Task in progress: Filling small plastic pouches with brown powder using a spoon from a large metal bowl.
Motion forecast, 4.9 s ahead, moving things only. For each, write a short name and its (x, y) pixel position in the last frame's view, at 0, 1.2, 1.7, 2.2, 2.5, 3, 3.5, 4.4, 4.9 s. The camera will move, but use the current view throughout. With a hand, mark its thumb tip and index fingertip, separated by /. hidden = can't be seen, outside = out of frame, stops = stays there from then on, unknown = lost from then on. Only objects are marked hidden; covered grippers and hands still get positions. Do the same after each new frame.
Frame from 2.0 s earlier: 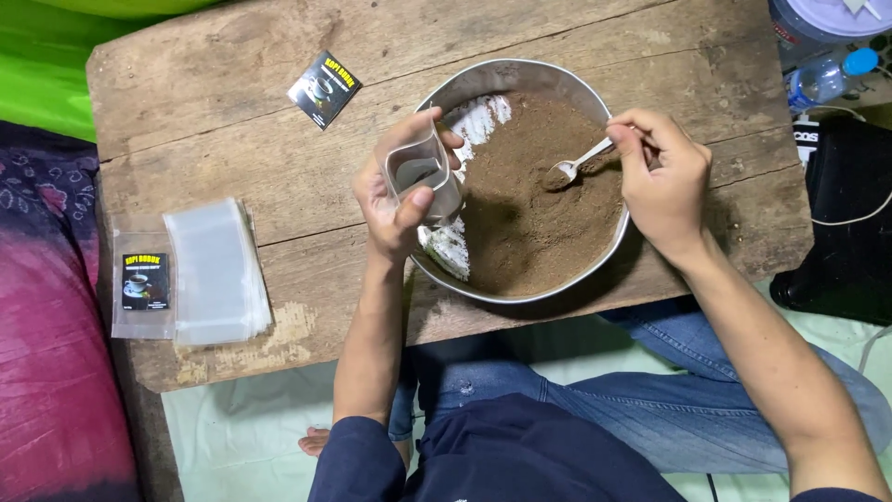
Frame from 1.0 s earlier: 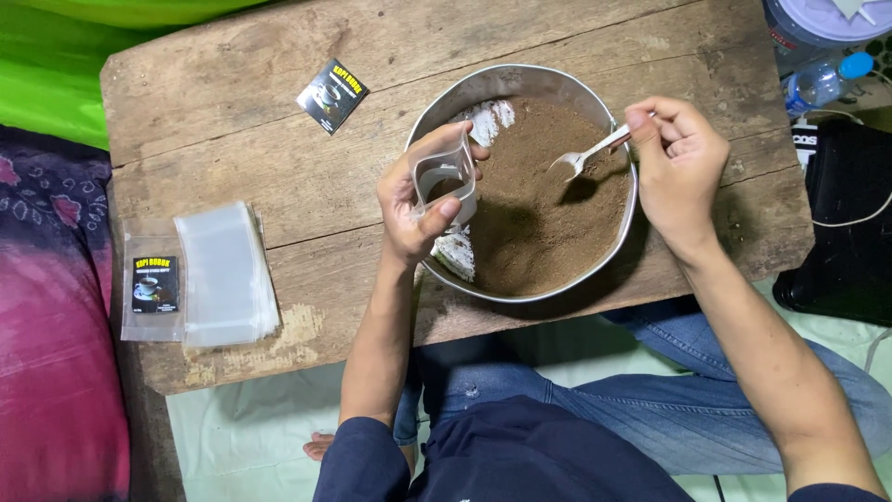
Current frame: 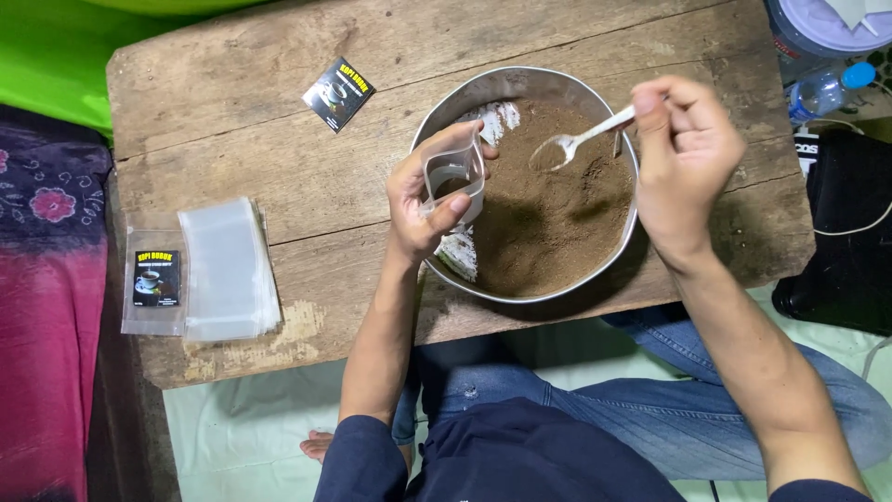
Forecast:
clear plastic pouch with brown powder: (454, 181) (452, 180) (458, 178) (483, 194) (471, 188) (456, 185) (460, 188) (467, 187) (459, 181)
white plastic spoon: (591, 134) (607, 152) (615, 135) (507, 177) (615, 127) (609, 159) (619, 141) (591, 161) (611, 154)
left hand: (469, 204)/(473, 124) (466, 204)/(471, 124) (473, 203)/(480, 124) (495, 225)/(509, 149) (485, 217)/(499, 141) (470, 209)/(485, 134) (473, 216)/(485, 140) (486, 220)/(503, 144) (468, 215)/(483, 134)
right hand: (636, 93)/(637, 87) (633, 111)/(629, 110) (653, 102)/(652, 95) (525, 167)/(521, 162) (689, 91)/(702, 75) (638, 119)/(635, 117) (663, 105)/(665, 98) (604, 141)/(606, 134) (648, 125)/(647, 113)

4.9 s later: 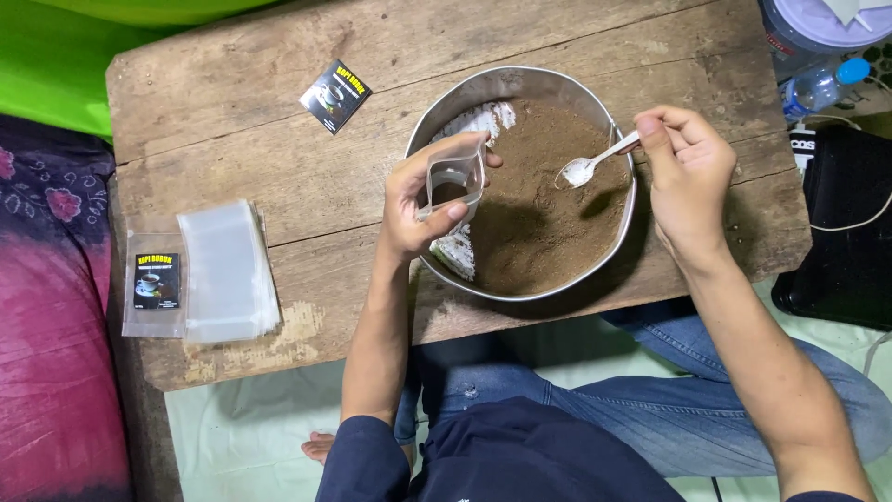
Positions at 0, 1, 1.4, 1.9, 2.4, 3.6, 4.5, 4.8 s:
clear plastic pouch with brown powder: (454, 183) (461, 185) (450, 182) (454, 181) (460, 186) (456, 182) (462, 182) (479, 193)
white plastic spoon: (605, 155) (602, 130) (567, 175) (540, 210) (582, 172) (575, 179) (606, 127) (491, 183)
left hand: (464, 216)/(478, 136) (473, 221)/(485, 141) (465, 209)/(477, 136) (469, 211)/(482, 135) (477, 215)/(488, 141) (472, 211)/(483, 135) (478, 217)/(485, 139) (495, 227)/(506, 151)
right hand: (640, 127)/(640, 114) (642, 101)/(644, 98) (584, 158)/(587, 149) (547, 188)/(549, 185) (595, 140)/(599, 140) (585, 172)/(584, 161) (656, 82)/(662, 67) (532, 179)/(522, 172)

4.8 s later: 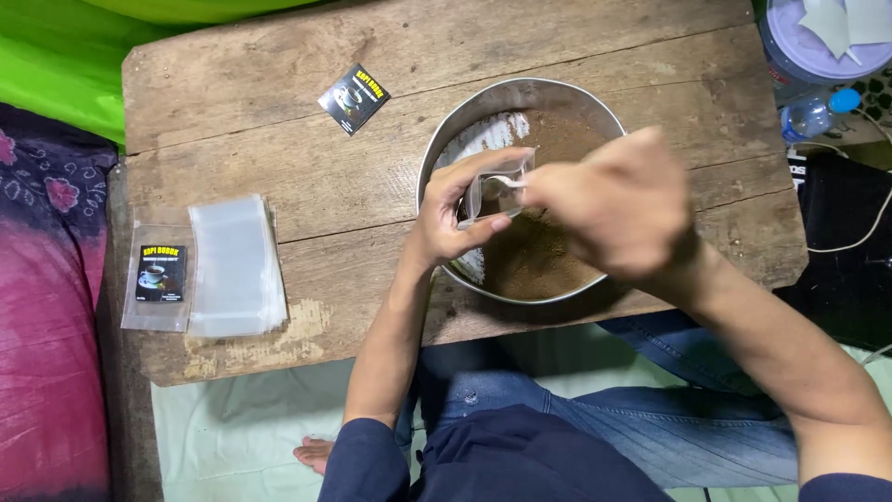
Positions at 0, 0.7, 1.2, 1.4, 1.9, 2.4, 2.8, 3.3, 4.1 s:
clear plastic pouch with brown powder: (495, 194) (479, 183) (483, 181) (486, 183) (498, 193) (493, 183) stops
white plastic spoon: (511, 183) (592, 184) (617, 165) (624, 154) (533, 181) (646, 176) (630, 183) (608, 195) (605, 196)
left hand: (509, 227)/(523, 154) (498, 220)/(513, 146) (490, 218)/(510, 139) (493, 221)/(513, 143) (508, 226)/(523, 159) (499, 219)/(519, 147) stops
right hand: (552, 180)/(544, 173) (605, 169)/(607, 160) (654, 140)/(652, 129) (664, 126)/(666, 109) (582, 202)/(556, 185) (700, 154)/(712, 147) (678, 160)/(685, 153) (645, 174)/(654, 166) (641, 178)/(646, 167)

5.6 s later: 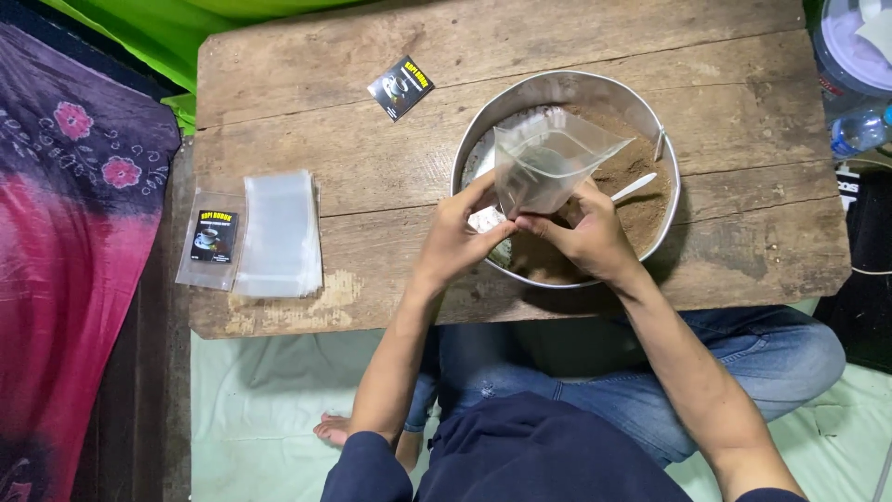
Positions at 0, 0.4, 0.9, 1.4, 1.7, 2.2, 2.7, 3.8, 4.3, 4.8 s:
clear plastic pouch with brown powder: (544, 167) (522, 170) (548, 170) (547, 175) (541, 170) (545, 155) (546, 160) (522, 167) (512, 164) (538, 148)
left hand: (520, 226)/(509, 166) (516, 224)/(503, 184) (526, 215)/(523, 184) (530, 219)/(524, 180) (525, 208)/(522, 178) (537, 219)/(523, 169) (536, 224)/(527, 176) (535, 222)/(520, 179) (534, 212)/(518, 175) (509, 200)/(500, 185)
right hand: (522, 225)/(529, 193) (513, 227)/(525, 173) (523, 219)/(532, 187) (526, 214)/(532, 186) (530, 202)/(536, 182) (528, 225)/(533, 193) (529, 217)/(537, 189) (521, 225)/(530, 197) (514, 228)/(521, 178) (536, 215)/(541, 174)

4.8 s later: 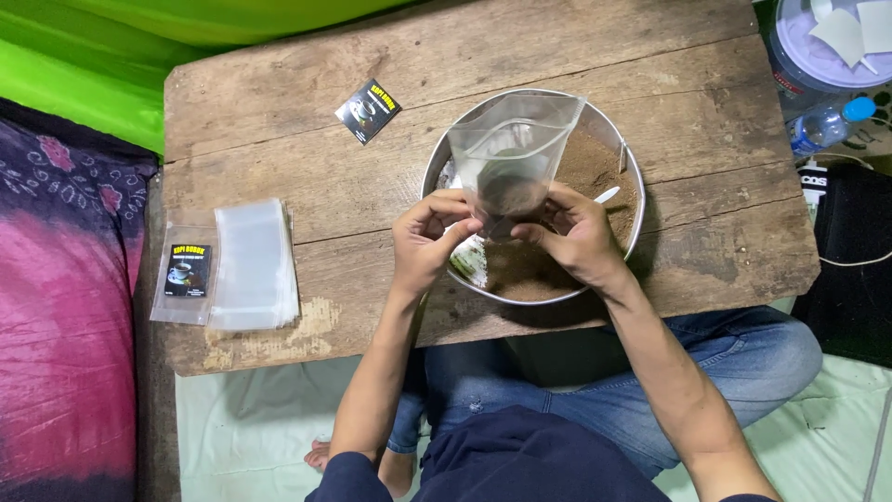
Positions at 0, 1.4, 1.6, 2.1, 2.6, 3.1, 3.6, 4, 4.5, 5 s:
clear plastic pouch with brown powder: (510, 170) (368, 222) (344, 252) (346, 270) (342, 269) (341, 265) (342, 259) (362, 260) stops
left hand: (484, 224)/(474, 209) (375, 265)/(367, 260) (335, 282)/(328, 276) (337, 298)/(332, 297) (317, 293)/(313, 297) (327, 286)/(322, 290) (323, 282)/(319, 284) (345, 286)/(343, 286) (344, 285)/(343, 285) (347, 278)/(346, 278)
right hand: (513, 236)/(516, 195) (414, 253)/(415, 242) (383, 257)/(377, 248) (378, 263)/(362, 256) (374, 264)/(363, 263) (373, 255)/(367, 263) (378, 250)/(371, 259) (396, 253)/(391, 251) (397, 259)/(393, 253) (393, 258)/(385, 257)

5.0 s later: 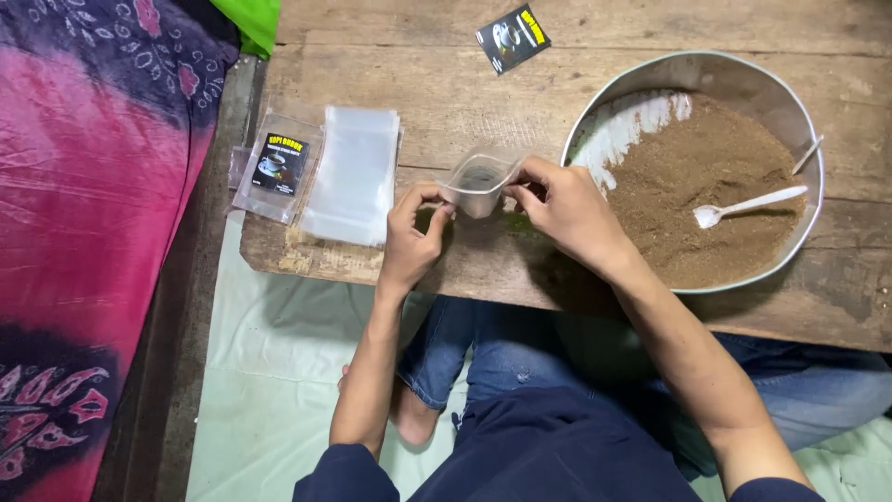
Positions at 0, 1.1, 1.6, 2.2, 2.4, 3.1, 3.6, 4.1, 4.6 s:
clear plastic pouch with brown powder: (478, 184) (468, 182) (464, 192) (465, 189) (460, 189) (471, 182) (474, 191) (476, 194) (464, 189)
left hand: (451, 203)/(453, 202) (443, 203)/(441, 203) (441, 211)/(439, 214) (435, 214)/(431, 212) (430, 212)/(429, 212) (439, 211)/(441, 206) (446, 213)/(444, 212) (438, 207)/(435, 207) (433, 210)/(434, 207)
right hand: (511, 195)/(505, 191) (502, 185)/(494, 184) (494, 196)/(488, 191) (495, 201)/(489, 196) (496, 206)/(490, 204) (496, 192)/(496, 171) (496, 186)/(492, 179) (508, 187)/(499, 188) (496, 193)/(490, 187)

